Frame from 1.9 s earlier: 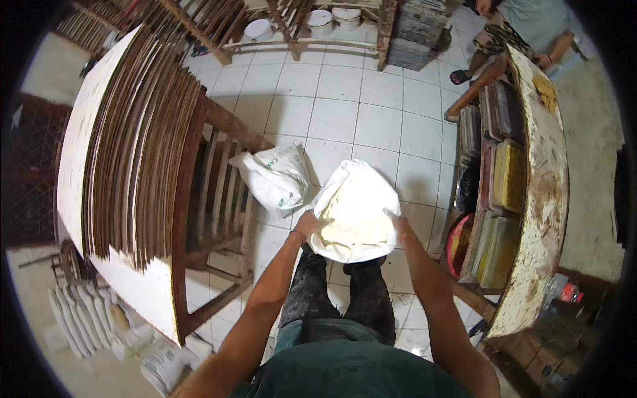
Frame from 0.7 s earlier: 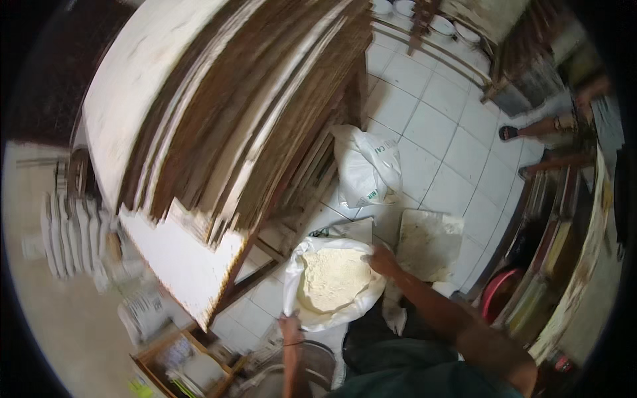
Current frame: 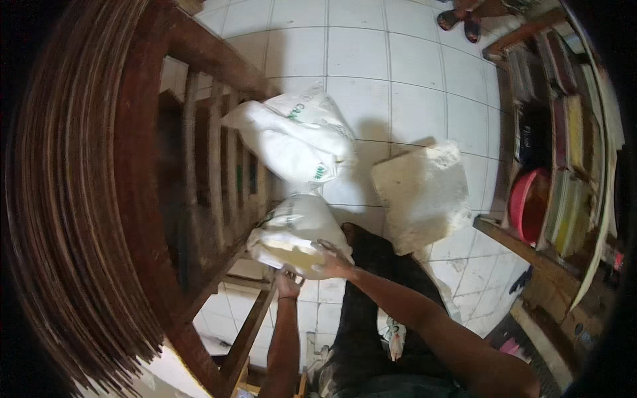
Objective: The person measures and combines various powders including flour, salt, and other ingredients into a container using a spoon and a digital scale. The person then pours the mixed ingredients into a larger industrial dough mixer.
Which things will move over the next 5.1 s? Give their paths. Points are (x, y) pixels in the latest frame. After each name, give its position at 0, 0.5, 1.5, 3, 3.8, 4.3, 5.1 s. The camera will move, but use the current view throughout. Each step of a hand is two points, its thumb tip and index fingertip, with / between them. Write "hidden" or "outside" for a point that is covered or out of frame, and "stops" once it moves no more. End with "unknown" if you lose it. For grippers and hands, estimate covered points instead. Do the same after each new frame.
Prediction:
open white sack of flour: (299, 239) (312, 240) (301, 299) hidden hidden hidden hidden
square metal sheet: (422, 194) (422, 194) (410, 328) outside (113, 360) (123, 306) (126, 296)
left hand: (282, 264)/(289, 261) (323, 243)/(314, 239) (343, 322)/(345, 326) outside (127, 366)/(130, 362) (135, 316)/(138, 313) (138, 298)/(140, 298)
right hand: (314, 266)/(314, 244) (417, 284)/(421, 278) (463, 324)/(460, 328) unknown

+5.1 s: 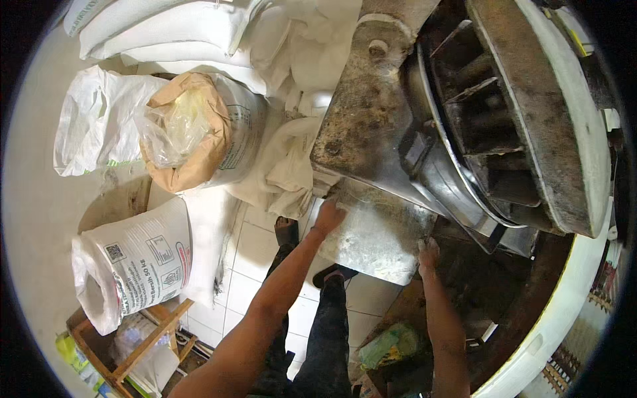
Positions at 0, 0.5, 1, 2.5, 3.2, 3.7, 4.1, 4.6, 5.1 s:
square metal sheet: (376, 234) (379, 220) (383, 210) (392, 194) (406, 200) stops
left hand: (346, 210)/(338, 200) (344, 221)/(338, 219) (292, 270)/(294, 268) (387, 207)/(384, 201) (219, 287)/(226, 289) (313, 304)/(317, 285) (337, 396)/(333, 391) outside outside
right hand: (418, 240)/(430, 236) (426, 239)/(427, 239) (391, 234)/(388, 231) (417, 201)/(411, 198) (389, 324)/(383, 316) outside/(310, 396) (223, 380)/(226, 376) outside outside

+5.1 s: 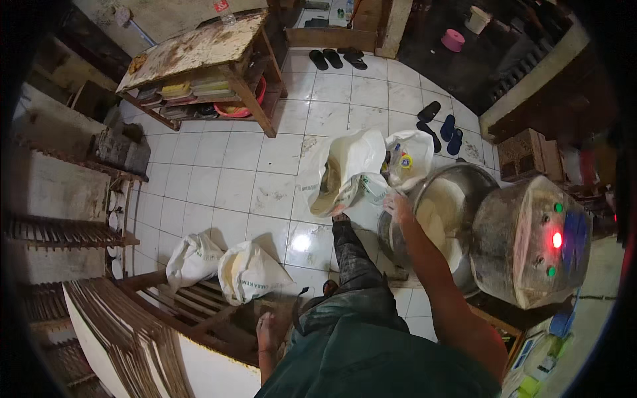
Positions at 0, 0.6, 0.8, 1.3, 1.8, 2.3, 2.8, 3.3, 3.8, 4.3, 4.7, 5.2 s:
empty white sack: (346, 171) (319, 201) (325, 203) (336, 193) (343, 230) (354, 295) outside outside outside outside outside outside
left hand: (268, 316)/(271, 314) (356, 207)/(350, 213) (346, 219)/(343, 223) (347, 230)/(347, 228) (289, 354)/(287, 348) (301, 385)/(305, 379) (354, 369)/(359, 362) outside outside outside outside outside
right hand: (391, 192)/(388, 193) (352, 218)/(352, 215) (363, 203)/(359, 211) (378, 192)/(379, 196) (360, 263)/(362, 261) (354, 339)/(355, 334) outside outside outside outside outside outside

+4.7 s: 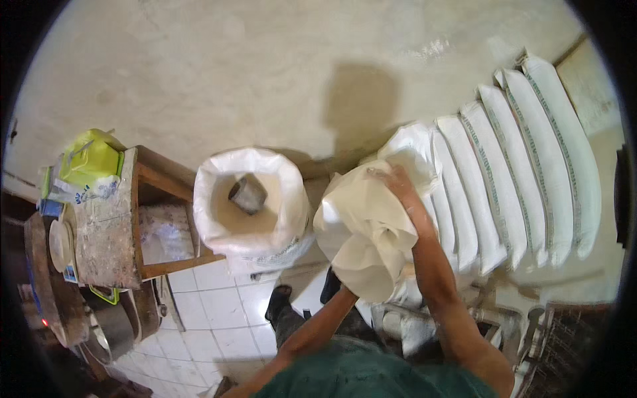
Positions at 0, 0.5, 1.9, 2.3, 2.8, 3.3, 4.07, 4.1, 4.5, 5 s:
empty white sack: (366, 227) (354, 182) hidden hidden hidden (303, 213) stops
left hand: (380, 252)/(374, 243) (365, 203)/(352, 201) (211, 385)/(213, 381) (218, 389)/(222, 385) (167, 393)/(170, 389) (162, 374)/(167, 369) (73, 268)/(67, 264) (74, 264)/(67, 260) (74, 265)/(74, 264) (77, 271)/(70, 260)
right hand: (374, 171)/(374, 166) (389, 212)/(382, 210) (210, 302)/(214, 297) (156, 308)/(161, 304) (180, 343)/(186, 335) (157, 343)/(161, 342) (83, 259)/(80, 255) (83, 257)/(80, 253) (79, 252)/(80, 244) (78, 248)/(76, 243)

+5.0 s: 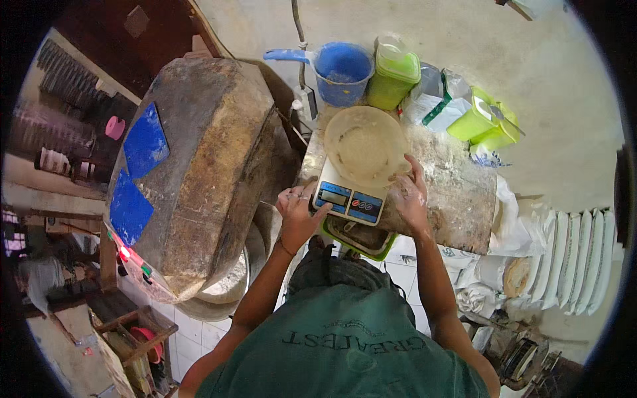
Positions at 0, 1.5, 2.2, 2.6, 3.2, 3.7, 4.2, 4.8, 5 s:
left hand: (331, 207)/(315, 183) (313, 321)/(311, 322) (327, 384)/(331, 374) (308, 394)/(313, 383) (268, 334)/(270, 331) (265, 285)/(265, 280) (275, 281)/(279, 280) (295, 276)/(294, 272) (301, 292)/(299, 289)
right hand: (393, 186)/(395, 178) (344, 261)/(344, 256) (329, 271)/(322, 265) (308, 289)/(306, 283) (372, 257)/(374, 244) (358, 226)/(357, 204) (398, 293)/(398, 292) (530, 165)/(521, 162) (514, 129)/(509, 131)

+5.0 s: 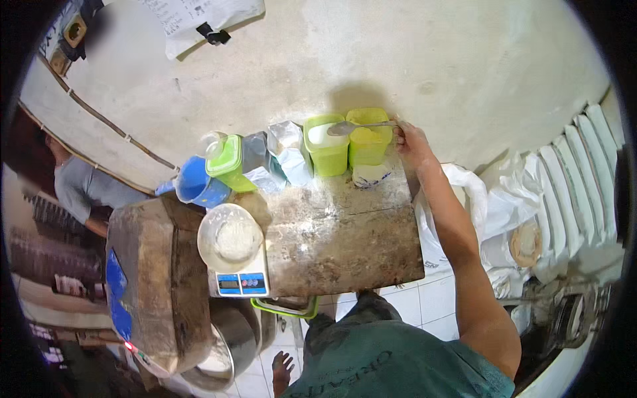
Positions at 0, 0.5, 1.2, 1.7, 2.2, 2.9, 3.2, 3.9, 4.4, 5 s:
metal spoon: (358, 126) (422, 88) (421, 145) (416, 148) (459, 148) (339, 236) (198, 284) (346, 259) (348, 267) (329, 257)
lime container of yellow powder: (368, 135) (368, 135) (369, 133) (364, 135) (414, 129) (296, 261) (294, 265) (335, 269) (333, 271) (311, 262)
small plastic bag with blue print: (370, 175) (370, 175) (370, 175) (350, 177) (337, 185) stops
left hand: (279, 354)/(281, 351) (310, 357)/(310, 354) (341, 280)/(340, 275) (332, 160)/(330, 167) (327, 185)/(303, 177) (324, 281)/(267, 257) (327, 287)/(256, 261) (333, 300)/(319, 241) (337, 299)/(330, 269) (328, 287)/(291, 258)
right hand: (396, 118)/(394, 124) (459, 64)/(447, 61) (378, 120)/(386, 130) (376, 120)/(385, 130) (432, 117)/(435, 129) (340, 156)/(355, 172) (269, 244)/(303, 242) (375, 255)/(372, 252) (363, 249)/(359, 257) (348, 224)/(343, 235)

